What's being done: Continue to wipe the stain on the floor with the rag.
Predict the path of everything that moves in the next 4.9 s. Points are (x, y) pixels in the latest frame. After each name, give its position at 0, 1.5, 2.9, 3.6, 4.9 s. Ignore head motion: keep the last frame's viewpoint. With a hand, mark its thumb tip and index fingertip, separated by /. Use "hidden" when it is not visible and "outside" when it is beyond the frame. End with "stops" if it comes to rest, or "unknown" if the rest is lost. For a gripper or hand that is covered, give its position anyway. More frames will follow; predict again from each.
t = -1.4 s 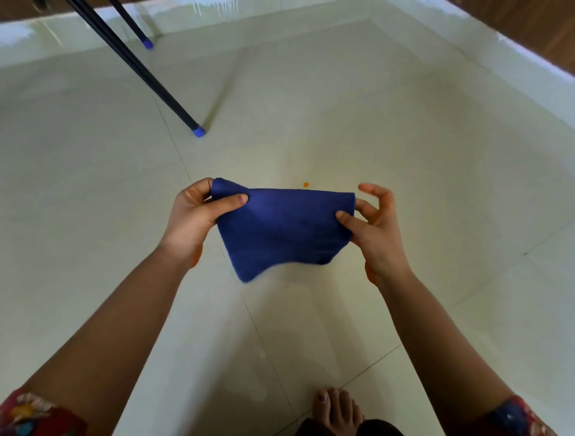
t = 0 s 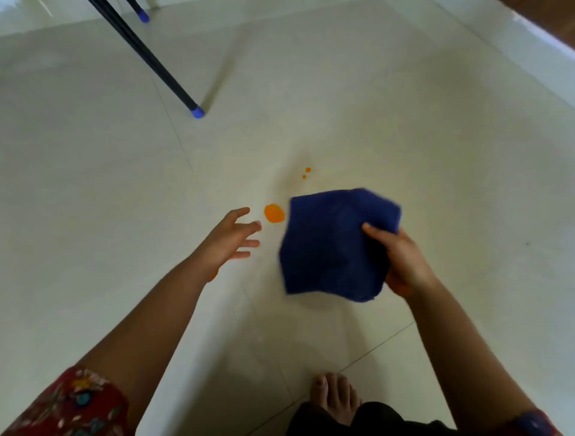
blue cloth rag: (337, 245) (359, 198) (307, 195) (282, 269) (214, 202)
left hand: (259, 221)/(254, 210) (253, 225)/(242, 198) (241, 218)/(236, 196) (194, 230)/(188, 209) (193, 229)/(186, 214)
right hand: (360, 224)/(356, 215) (329, 194)/(341, 176) (289, 195)/(281, 187) (273, 283)/(256, 261) (197, 217)/(187, 198)

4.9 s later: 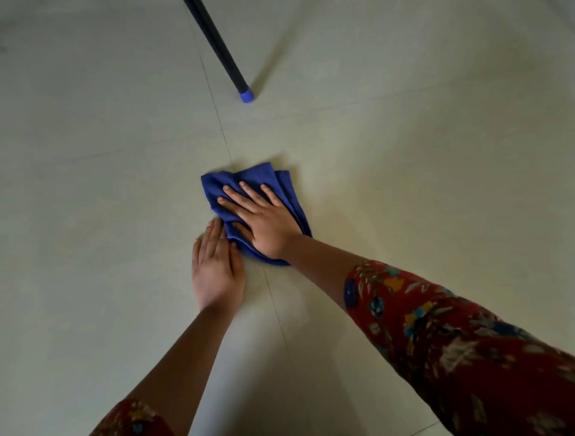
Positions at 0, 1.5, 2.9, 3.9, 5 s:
blue cloth rag: (256, 211) (441, 276) (329, 184) (452, 242) (298, 272)
left hand: (230, 244)/(222, 222) (329, 247)/(295, 195) (293, 312)/(248, 249) (294, 314)/(249, 248) outside/(124, 404)
right hand: (235, 227)/(225, 202) (424, 268)/(426, 244) (306, 184)/(309, 161) (428, 233)/(440, 211) (267, 280)/(276, 246)

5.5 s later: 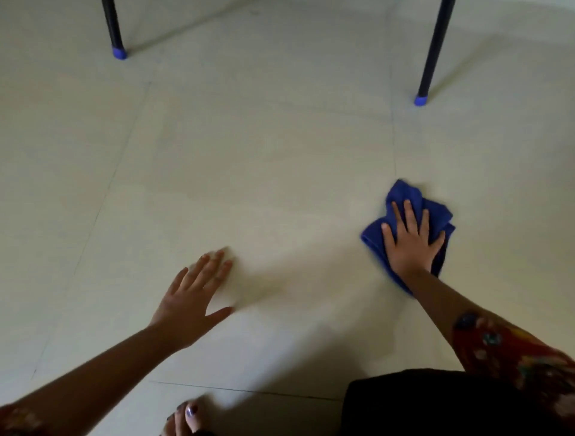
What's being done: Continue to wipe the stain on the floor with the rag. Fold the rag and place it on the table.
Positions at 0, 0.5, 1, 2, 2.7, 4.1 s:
blue cloth rag: (410, 234) (278, 271) (203, 67) hidden hidden hidden
left hand: (234, 308)/(227, 262) (214, 275)/(210, 250) outside/(24, 26) unknown
right hand: (385, 223)/(397, 203) (267, 248)/(258, 246) outside unknown

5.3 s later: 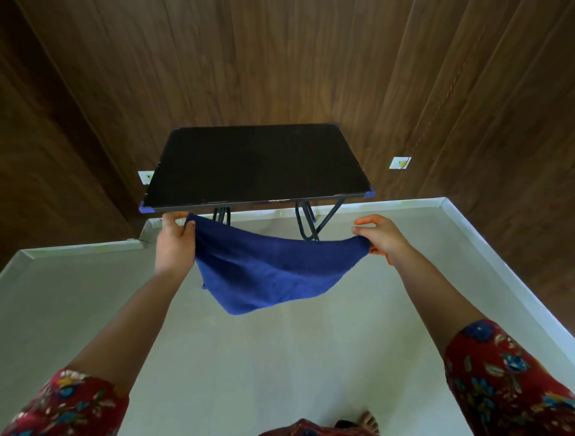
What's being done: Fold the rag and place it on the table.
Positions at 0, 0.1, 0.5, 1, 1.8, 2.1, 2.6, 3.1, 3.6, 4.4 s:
blue cloth rag: (274, 268) (272, 265) (271, 244) (274, 249) (270, 206) (272, 184) (261, 187) (260, 192) (245, 190) (247, 174)
left hand: (186, 219)/(184, 214) (183, 215)/(186, 204) (198, 224)/(193, 225) (206, 216)/(213, 220) (222, 202)/(224, 192) (212, 170)/(223, 171) (239, 166)/(256, 173) (242, 180)/(249, 182) (230, 190)/(219, 186) (224, 176)/(228, 164)
right hand: (351, 227)/(352, 222) (350, 213)/(346, 213) (345, 216)/(346, 206) (330, 209)/(324, 219) (317, 200)/(314, 194) (327, 159)/(323, 160) (267, 162)/(264, 165) (292, 191)/(274, 207) (263, 178)/(262, 175) (264, 170)/(264, 168)

